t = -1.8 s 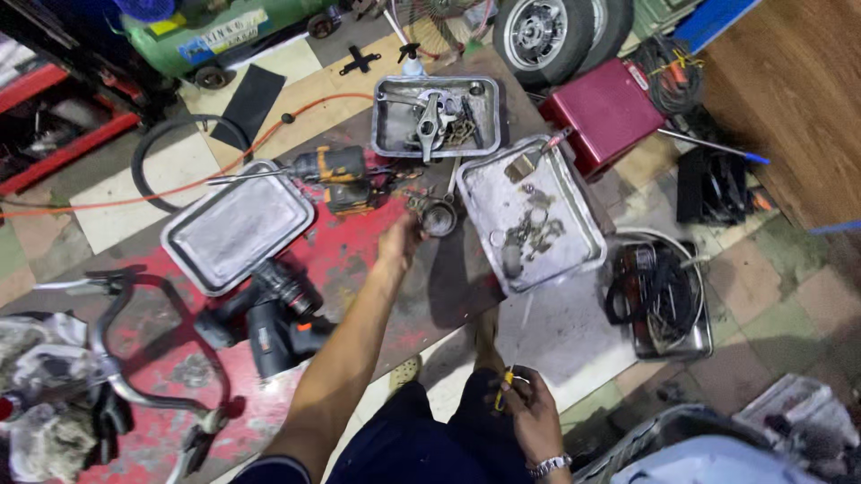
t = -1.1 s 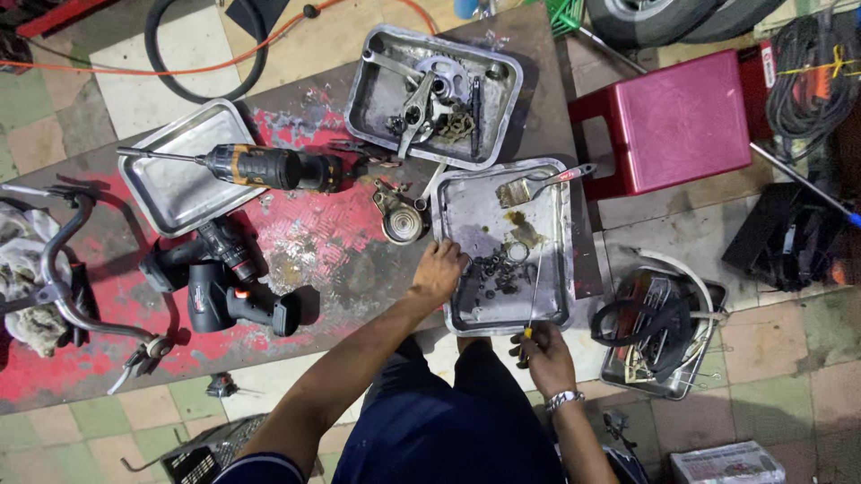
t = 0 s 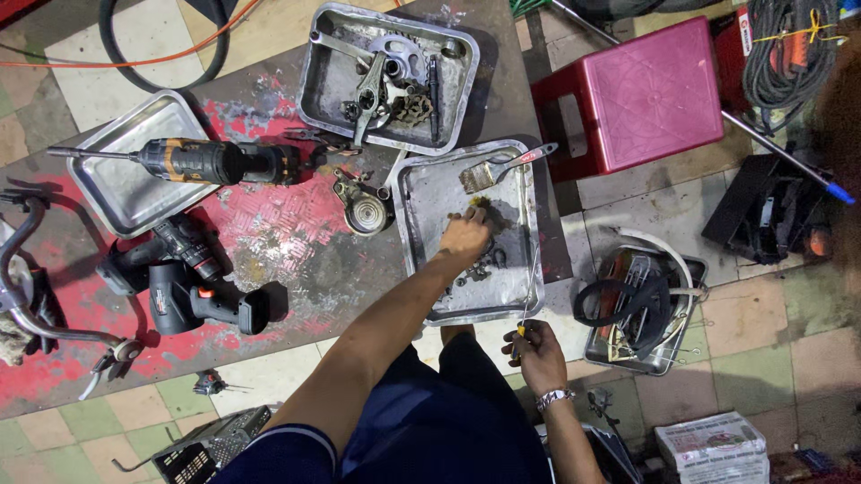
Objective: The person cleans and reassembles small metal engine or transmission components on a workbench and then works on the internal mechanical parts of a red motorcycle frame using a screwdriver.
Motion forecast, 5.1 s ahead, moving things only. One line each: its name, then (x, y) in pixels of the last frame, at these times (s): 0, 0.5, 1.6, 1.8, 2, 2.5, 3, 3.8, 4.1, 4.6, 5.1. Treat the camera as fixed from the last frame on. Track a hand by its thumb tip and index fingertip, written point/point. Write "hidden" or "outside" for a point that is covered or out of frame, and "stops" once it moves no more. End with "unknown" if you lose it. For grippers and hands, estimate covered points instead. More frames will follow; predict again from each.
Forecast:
yellow and blue screwdriver: (523, 320) (527, 314) (580, 258) (512, 276) (449, 292) (224, 359) (90, 352) outside outside outside outside
steel tray with crank parts: (387, 81) (387, 81) (432, 211) (374, 349) (295, 435) outside (19, 409) outside stops
metal bearing ring: (476, 215) (450, 175) (479, 243) (429, 358) (356, 424) (145, 459) (44, 456) outside outside hidden hidden
left hand: (481, 237)/(484, 226) (439, 178)/(439, 177) (432, 245)/(437, 244) (394, 353)/(397, 347) (338, 424)/(342, 415) (170, 469)/(177, 461) (82, 399)/(87, 403) outside outside outside outside
right hand: (517, 336)/(521, 327) (521, 331)/(523, 321) (564, 260)/(568, 251) (515, 265)/(522, 255) (444, 299)/(452, 284) (233, 375)/(231, 359) (100, 368)/(100, 351) outside outside outside outside

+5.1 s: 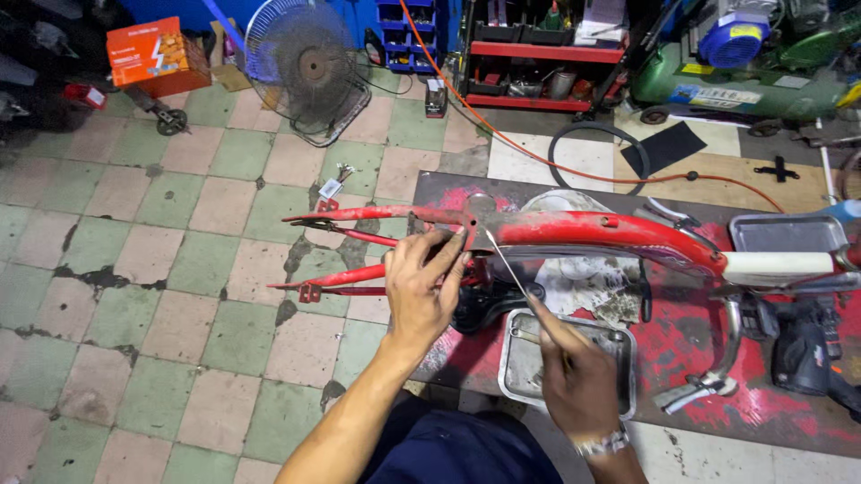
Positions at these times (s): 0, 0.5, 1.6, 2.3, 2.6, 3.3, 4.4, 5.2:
yellow and blue screwdriver: (525, 296) (519, 299) (525, 306) (530, 292) (531, 276) (567, 286) (588, 277) (559, 309)
left hand: (467, 258)/(462, 233) (464, 261)/(460, 235) (466, 263)/(461, 236) (476, 268)/(461, 234) stops
right hand: (541, 332)/(532, 294) (546, 350)/(530, 296) (540, 353)/(533, 312) (562, 340)/(536, 296) (572, 310)/(541, 266) (541, 282)/(518, 260) (549, 274)/(527, 253) (542, 293)/(527, 261)

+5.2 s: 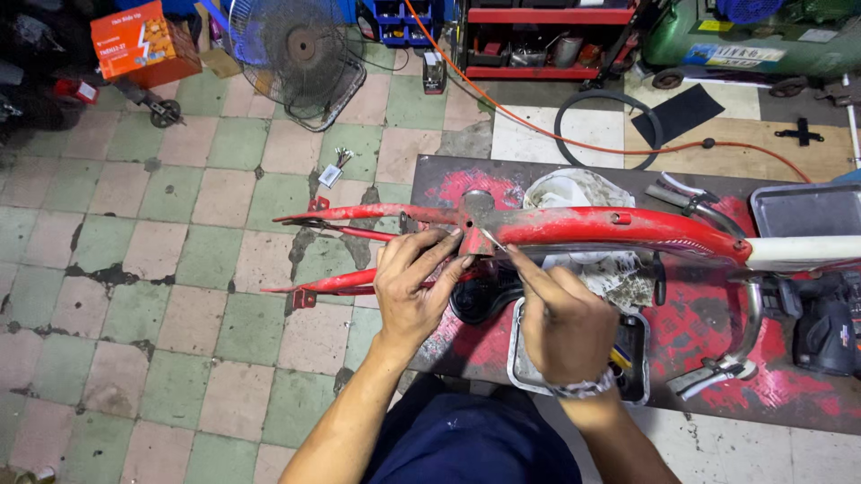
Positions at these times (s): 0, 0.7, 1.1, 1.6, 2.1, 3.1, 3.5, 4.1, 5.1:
yellow and blue screwdriver: (552, 296) (560, 280) (528, 301) (499, 312) (512, 279) (435, 272) (221, 204) (246, 142) (206, 55)
wire cage floor fan: (303, 48) (303, 48) (303, 48) (303, 48) (303, 48) (303, 48) (303, 48) (303, 48) outside
left hand: (468, 262)/(456, 237) (459, 262)/(446, 236) (443, 265)/(433, 237) (426, 271)/(421, 244) (425, 272)/(423, 247) (355, 285)/(370, 269) (183, 230)/(219, 227) (193, 116)/(207, 123) (266, 28)/outside
right hand: (534, 279)/(517, 247) (522, 267)/(497, 232) (500, 270)/(489, 239) (486, 292)/(474, 255) (502, 292)/(489, 256) (427, 292)/(435, 276) (215, 207)/(225, 211) (246, 132)/(246, 138) (205, 51)/(206, 58)

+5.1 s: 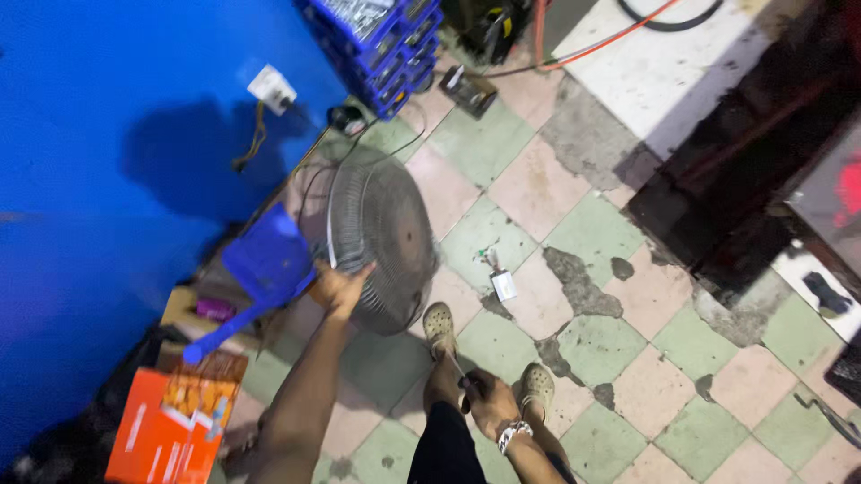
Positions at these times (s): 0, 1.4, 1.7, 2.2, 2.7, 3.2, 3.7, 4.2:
yellow and blue screwdriver: (465, 382) (785, 463) outside outside outside outside outside outside
wire cage floor fan: (370, 239) (375, 186) stops
left hand: (372, 265)/(310, 257) (669, 366)/(665, 341) outside outside outside outside outside outside
right hand: (464, 381)/(462, 382) (789, 466)/(772, 451) outside outside outside outside outside outside

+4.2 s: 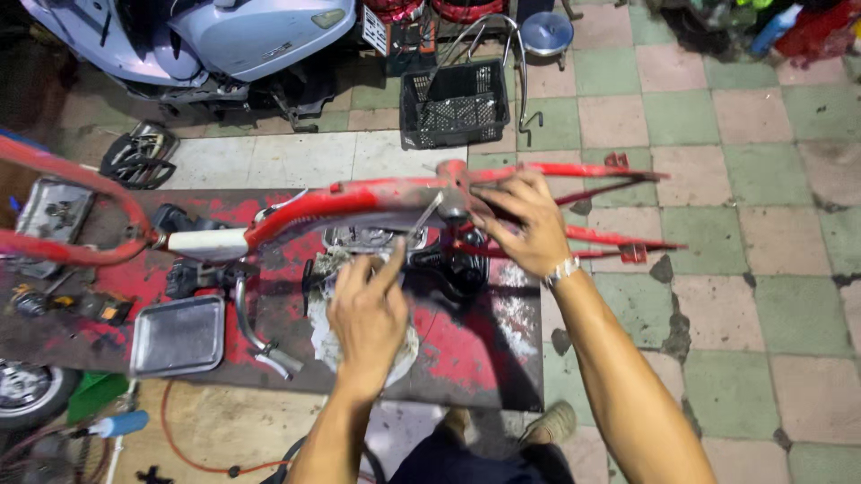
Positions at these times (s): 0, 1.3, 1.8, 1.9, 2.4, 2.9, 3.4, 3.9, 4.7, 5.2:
yellow and blue screwdriver: (408, 238) outside outside outside outside outside (413, 383) (378, 300) (389, 289) (386, 288)
left hand: (388, 275)/(404, 239) outside outside outside outside outside (412, 405)/(413, 369) (368, 326)/(376, 298) (378, 317)/(386, 280) (366, 329)/(382, 284)
right hand: (475, 224)/(479, 195) outside outside outside outside outside (479, 400)/(486, 377) (452, 259)/(476, 215) (457, 249)/(479, 212) (457, 252)/(477, 216)

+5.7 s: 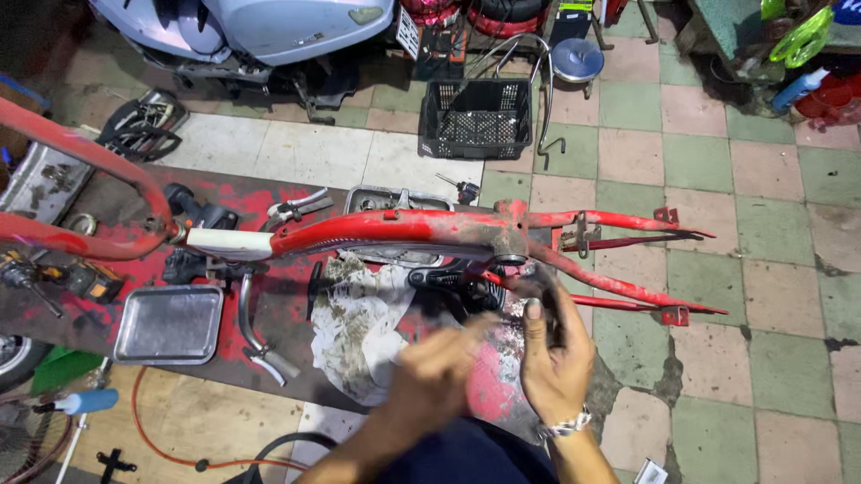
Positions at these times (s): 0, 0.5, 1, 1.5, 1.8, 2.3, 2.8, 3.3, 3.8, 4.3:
yellow and blue screwdriver: (491, 316) (629, 275) (622, 272) (620, 279) (620, 278) (623, 269) (620, 253) (626, 258) (623, 246) (628, 263)
left hand: (470, 345)/(490, 312) (439, 217)/(429, 181) (440, 208)/(431, 177) stops
right hand: (535, 301)/(543, 271) (556, 250)/(545, 229) (562, 252)/(545, 228) (563, 259)/(534, 232) (573, 265)/(535, 232) (567, 257)/(530, 234) (553, 257)/(514, 235) (553, 265)/(505, 239) (541, 256)/(505, 237) (552, 286)/(521, 271)

